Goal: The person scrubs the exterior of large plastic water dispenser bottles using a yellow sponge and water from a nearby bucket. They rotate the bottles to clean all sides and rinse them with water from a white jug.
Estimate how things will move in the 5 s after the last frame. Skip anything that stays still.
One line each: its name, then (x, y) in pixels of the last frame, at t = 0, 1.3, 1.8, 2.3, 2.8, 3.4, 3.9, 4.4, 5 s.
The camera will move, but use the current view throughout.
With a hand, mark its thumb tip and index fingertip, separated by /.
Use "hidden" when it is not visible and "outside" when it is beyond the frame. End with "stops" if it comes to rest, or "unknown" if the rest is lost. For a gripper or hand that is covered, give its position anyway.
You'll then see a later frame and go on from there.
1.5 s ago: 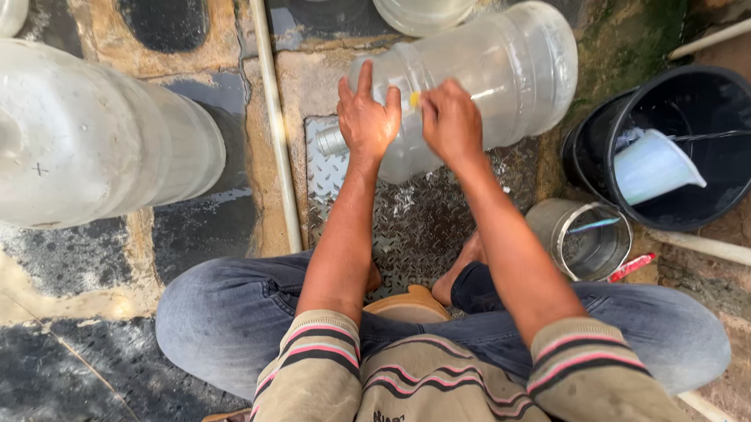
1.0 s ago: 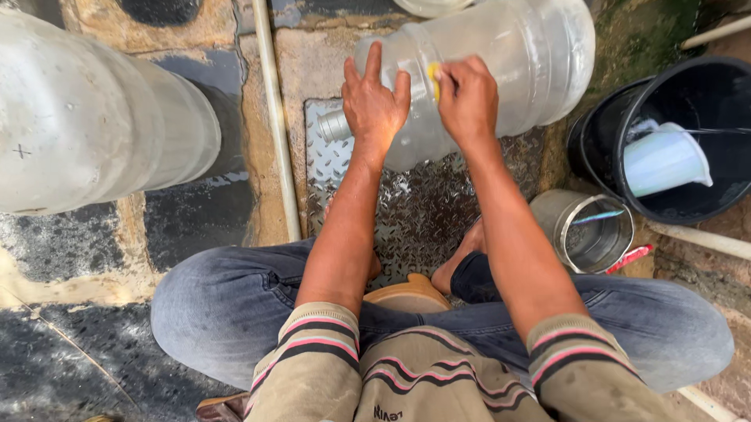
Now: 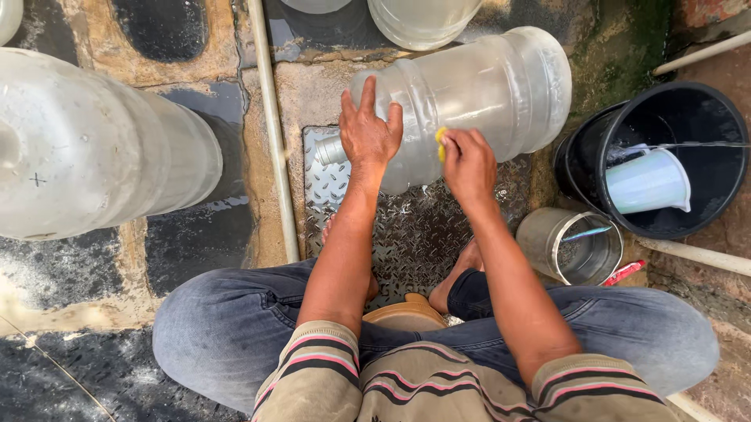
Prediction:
large clear water bottle with blue lettering: (455, 110) (450, 154) (448, 163) (462, 159) (463, 174) (474, 154) (475, 145) (487, 138) (474, 142)
yellow sponge: (442, 143) (510, 136) (504, 181) (531, 154) (413, 123) (414, 165) (457, 169) (460, 165) (459, 155)
white plastic jug: (647, 182) (647, 182) (647, 182) (647, 182) (647, 182) (647, 182) (647, 182) (623, 163) (709, 151)
left hand: (394, 106)/(369, 77) (481, 168)/(475, 124) (473, 167)/(459, 129) (447, 177)/(430, 148) (457, 207)/(412, 172) (444, 209)/(429, 184) (471, 155)/(464, 127) (473, 155)/(468, 129) (484, 149)/(456, 110)
right hand: (447, 136)/(447, 132) (504, 143)/(511, 133) (471, 198)/(512, 170) (508, 167)/(538, 140) (400, 139)/(414, 113) (405, 197)/(421, 150) (697, 119)/(742, 122) (661, 137)/(680, 153) (709, 157)/(750, 130)

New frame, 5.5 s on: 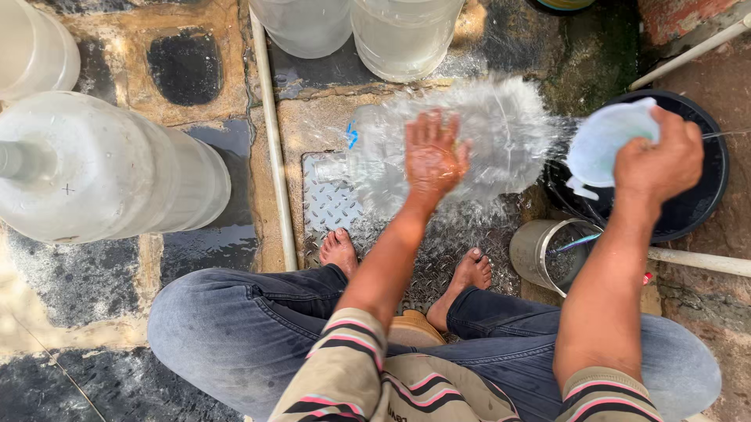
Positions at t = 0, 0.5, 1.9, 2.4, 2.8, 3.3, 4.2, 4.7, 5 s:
large clear water bottle with blue lettering: (440, 150) (424, 163) (354, 172) (359, 175) (385, 169) (371, 173) (388, 182) (397, 174) (399, 178)
yellow sponge: (431, 148) (440, 139) hidden (347, 147) (431, 133) (425, 144) (413, 165) (405, 142) (370, 156)
white plastic jug: (610, 144) (626, 154) stops
left hand: (469, 141)/(456, 104) (467, 123)/(435, 93) (470, 150)/(458, 123) (353, 156)/(332, 137) (434, 141)/(422, 113) (467, 140)/(439, 120) (427, 181)/(415, 143) (350, 166)/(339, 151) (358, 168)/(346, 151)
right hand: (649, 150)/(651, 118) (502, 171)/(524, 170) (418, 224)/(438, 204) (421, 221)/(454, 178) (443, 213)/(479, 174) (423, 236)/(456, 211) (481, 221)/(503, 206) (405, 175)/(411, 145) (370, 191)/(369, 167)

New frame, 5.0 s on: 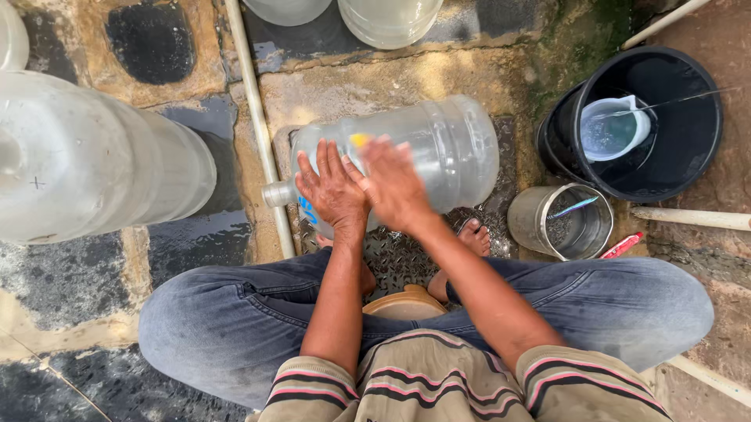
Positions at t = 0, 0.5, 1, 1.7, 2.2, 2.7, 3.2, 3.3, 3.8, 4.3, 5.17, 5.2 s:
large clear water bottle with blue lettering: (394, 164) (397, 166) (404, 134) (453, 95) (463, 85) (460, 89) (497, 122) (482, 127) (418, 138) (414, 146) (472, 132) (469, 131)
yellow sponge: (361, 142) (474, 115) (449, 43) (477, 40) (483, 32) outside (534, 53) (516, 37) (497, 133) (468, 119) (430, 190) (434, 194)
left hand: (349, 156)/(334, 139) (266, 165)/(281, 174) (423, 116)/(369, 75) (476, 88)/(446, 29) (480, 70)/(476, 9) (470, 86)/(466, 24) (511, 151)/(516, 109) (456, 152)/(468, 110) (324, 136)/(294, 111) (301, 144)/(272, 120) (442, 120)/(417, 91) (457, 120)/(434, 89)
right hand: (364, 180)/(361, 153) (480, 131)/(478, 112) (471, 70)/(454, 34) (469, 107)/(475, 56) (484, 57)/(490, 23) (468, 18)/outside (549, 59)/(559, 18) (530, 47)/(519, 4) (497, 134)/(501, 107) (466, 134)/(470, 102) (424, 221)/(434, 168) (427, 228)/(436, 178)

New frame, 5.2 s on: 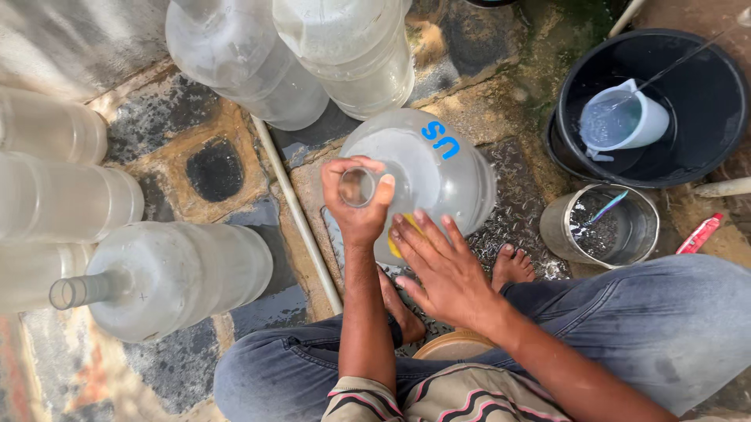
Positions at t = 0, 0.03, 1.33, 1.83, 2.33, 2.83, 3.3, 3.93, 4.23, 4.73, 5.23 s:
large clear water bottle with blue lettering: (417, 182) (413, 182) (406, 142) (421, 144) (414, 139) (390, 146) (395, 147) (390, 192) (382, 203) (367, 159) (359, 189)
yellow sponge: (401, 236) (407, 238) (672, 67) outside (666, 76) (414, 181) (438, 160) (412, 142) (457, 129) (528, 108) (571, 75)
white plastic jug: (622, 118) (622, 118) (612, 66) outside (638, 68) (624, 111) stops
left hand: (390, 180)/(360, 166) (401, 176)/(372, 161) (430, 104)/(395, 89) (505, 80)/(458, 42) (469, 84)/(431, 64) (407, 94)/(378, 88) (427, 107)/(391, 94) (315, 204)/(286, 196) (293, 221)/(268, 211) (223, 229)/(193, 216) (215, 184)/(191, 181)
right hand: (405, 262)/(399, 217) (410, 268)/(403, 224) (653, 73)/(650, 41) outside (644, 70)/(681, 23) (411, 220)/(413, 183) (427, 188)/(437, 143) (421, 171)/(414, 137) (477, 143)/(479, 134) (515, 121)/(498, 121) (489, 140)/(475, 147)

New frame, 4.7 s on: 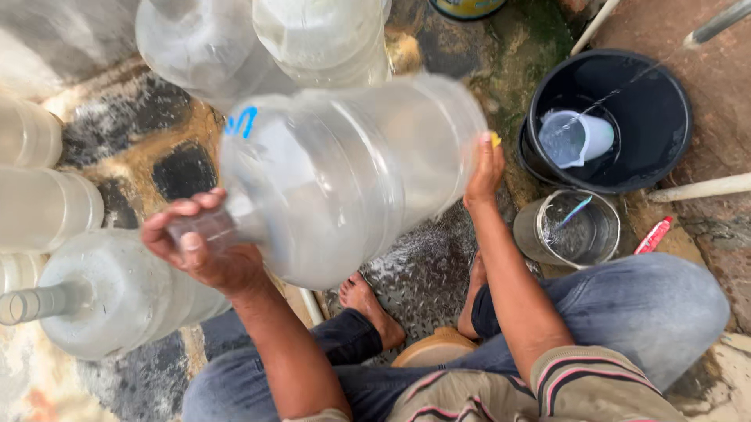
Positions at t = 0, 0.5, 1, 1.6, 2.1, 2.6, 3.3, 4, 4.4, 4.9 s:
large clear water bottle with blue lettering: (346, 176) (336, 204) (445, 109) (442, 39) (528, 48) (499, 55) (401, 194) (396, 185) (400, 168) (396, 172)
yellow sponge: (494, 140) (532, 110) outside (396, 214) (431, 239) (437, 205) (447, 151) (355, 182) (441, 136) (357, 191)
left hand: (198, 236)/(167, 221) (191, 191)/(165, 187) (351, 229)/(337, 189) (438, 214)/(433, 189) (437, 198)/(419, 174) (398, 195)/(396, 185) (321, 235)/(314, 212) (354, 209)/(334, 199) (384, 204)/(372, 189) (373, 212)/(333, 198)
right hand: (482, 150)/(467, 150) (459, 165)/(446, 172) (654, 34)/(620, 24) (421, 190)/(399, 195) (428, 180)/(405, 184) (483, 161)/(458, 159) (434, 171)/(453, 149) (358, 195)/(362, 173) (445, 136)/(441, 124) (362, 208)/(354, 184)

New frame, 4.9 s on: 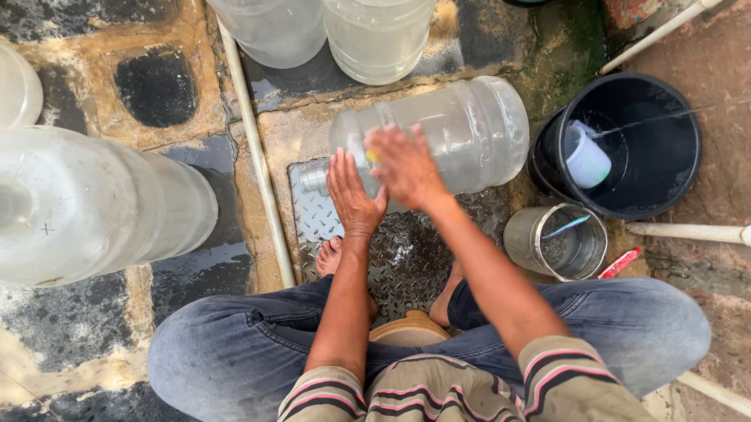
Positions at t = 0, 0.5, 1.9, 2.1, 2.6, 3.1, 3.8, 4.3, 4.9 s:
large clear water bottle with blue lettering: (427, 143) (415, 142) (435, 168) (436, 173) (439, 163) (441, 180) (439, 176) (425, 152) (422, 169)
yellow sponge: (374, 152) (486, 124) hidden (448, 136) hidden hidden hidden (524, 144) (469, 125)
left hand: (388, 181)/(347, 154) (367, 206)/(329, 196) (389, 222)/(370, 209) (373, 192)/(347, 176) (384, 196)/(353, 178) (374, 214)/(343, 203) (391, 183)/(347, 162) (395, 185)/(347, 179) (452, 211)/(431, 153)
right hand: (376, 172)/(372, 143) (471, 133)/(494, 109) (373, 178)/(382, 140) (440, 147)/(446, 124) (371, 180)/(376, 144) (351, 190)/(361, 152) (509, 147)/(515, 141) (489, 157)/(509, 133) (467, 133)/(475, 121)

